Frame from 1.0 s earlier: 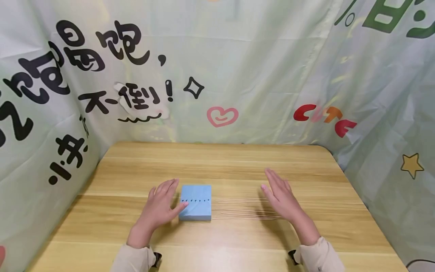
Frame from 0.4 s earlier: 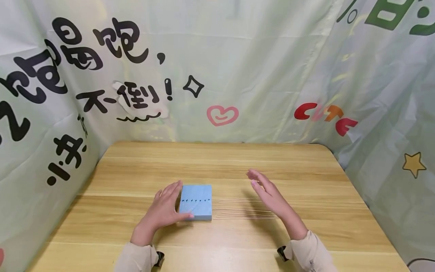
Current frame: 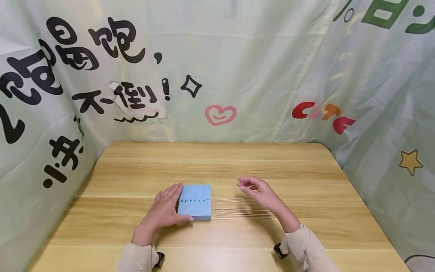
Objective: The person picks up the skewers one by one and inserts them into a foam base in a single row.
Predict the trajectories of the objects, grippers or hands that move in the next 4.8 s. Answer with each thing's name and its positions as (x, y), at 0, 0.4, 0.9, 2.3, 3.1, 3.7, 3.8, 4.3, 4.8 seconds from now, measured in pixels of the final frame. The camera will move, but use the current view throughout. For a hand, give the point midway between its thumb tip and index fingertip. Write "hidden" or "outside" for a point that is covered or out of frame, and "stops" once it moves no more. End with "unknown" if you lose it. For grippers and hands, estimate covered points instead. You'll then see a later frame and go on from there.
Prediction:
thin bamboo skewer: (241, 199) (241, 199) (241, 199) (241, 197) (222, 169) (195, 168) (191, 169) (183, 176) (180, 185)
right hand: (243, 184) (241, 190) (243, 195) (244, 198) (225, 172) (198, 173) (194, 174) (185, 181) (183, 184)

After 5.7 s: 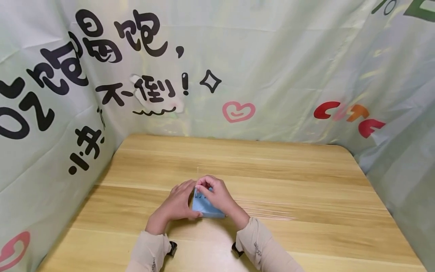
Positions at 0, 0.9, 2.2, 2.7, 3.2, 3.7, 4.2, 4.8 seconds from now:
thin bamboo skewer: (259, 202) (259, 202) (259, 202) (259, 204) (260, 202) (260, 191) (250, 177) (232, 171)
right hand: (199, 188) (237, 183) (263, 201) (262, 203) (263, 202) (262, 194) (254, 180) (233, 174)

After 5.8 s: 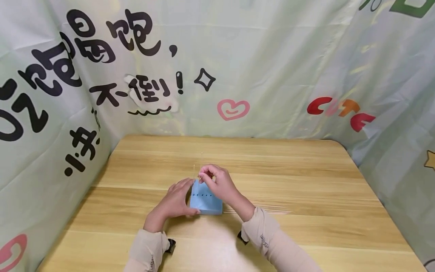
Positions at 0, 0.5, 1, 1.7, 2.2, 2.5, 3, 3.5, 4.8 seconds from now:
right hand: (202, 176) (202, 182) (201, 185) (209, 182) (230, 181) (246, 183) (263, 190) (266, 202) (257, 206)

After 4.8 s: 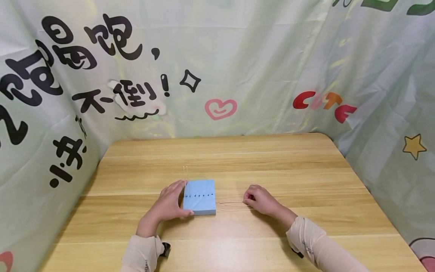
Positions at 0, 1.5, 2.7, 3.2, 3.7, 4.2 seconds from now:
thin bamboo skewer: (246, 202) (223, 168) (194, 175) (194, 182) stops
right hand: (248, 202) (225, 171) (196, 178) (196, 186) (197, 187) (210, 184)

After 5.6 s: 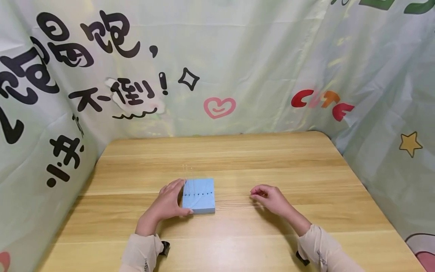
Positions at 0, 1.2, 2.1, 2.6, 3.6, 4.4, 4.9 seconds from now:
thin bamboo skewer: (247, 204) (248, 201) (241, 175) (224, 159) (200, 169) (197, 178) (197, 181)
right hand: (255, 197) (252, 203) (244, 177) (226, 163) (201, 172) (199, 182) (200, 185)

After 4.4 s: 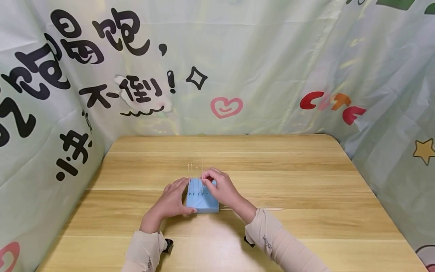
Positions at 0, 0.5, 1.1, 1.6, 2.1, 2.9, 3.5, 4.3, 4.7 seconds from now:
thin bamboo skewer: (252, 207) (252, 207) (252, 207) (252, 207) (252, 207) (252, 207) (251, 207) (253, 186) (247, 173)
right hand: (204, 181) (205, 185) (225, 186) (247, 190) (258, 199) (254, 208) (254, 209) (257, 189) (252, 175)

